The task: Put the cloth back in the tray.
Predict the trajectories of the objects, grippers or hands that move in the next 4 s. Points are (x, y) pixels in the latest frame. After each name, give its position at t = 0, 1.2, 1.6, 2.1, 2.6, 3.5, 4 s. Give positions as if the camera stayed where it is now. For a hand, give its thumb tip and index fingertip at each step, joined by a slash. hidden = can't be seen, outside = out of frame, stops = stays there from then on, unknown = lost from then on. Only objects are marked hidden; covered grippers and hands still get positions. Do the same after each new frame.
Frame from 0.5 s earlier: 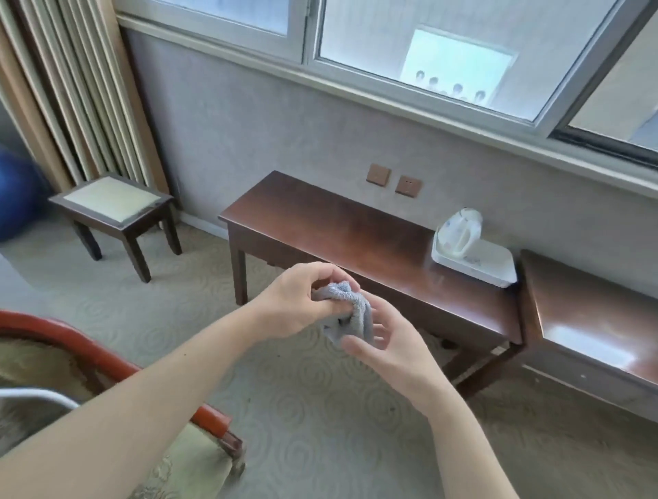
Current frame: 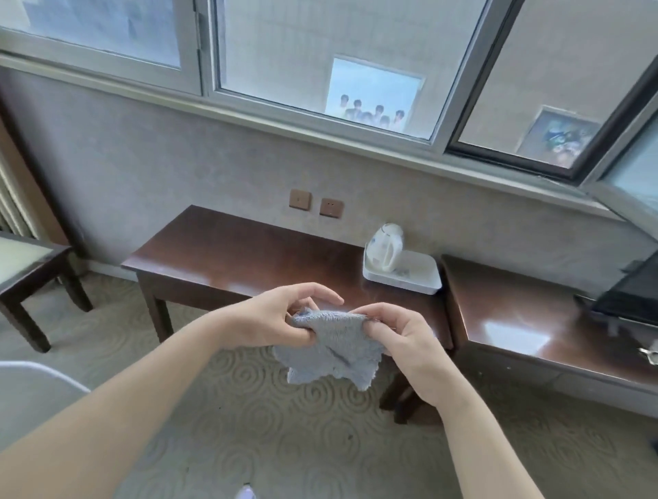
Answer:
gray cloth: (331, 347) (390, 231) (433, 224) (413, 232) (426, 255) (416, 274) (418, 270)
left hand: (314, 338)/(339, 307) (406, 210)/(393, 215) (431, 210)/(424, 204) (409, 215)/(403, 226) (421, 256)/(425, 249) (411, 280)/(410, 262) (410, 280)/(411, 257)
right hand: (366, 321)/(350, 320) (420, 237)/(417, 231) (439, 224)/(439, 225) (424, 229)/(431, 218) (433, 254)/(433, 240) (421, 285)/(418, 264) (421, 282)/(420, 258)

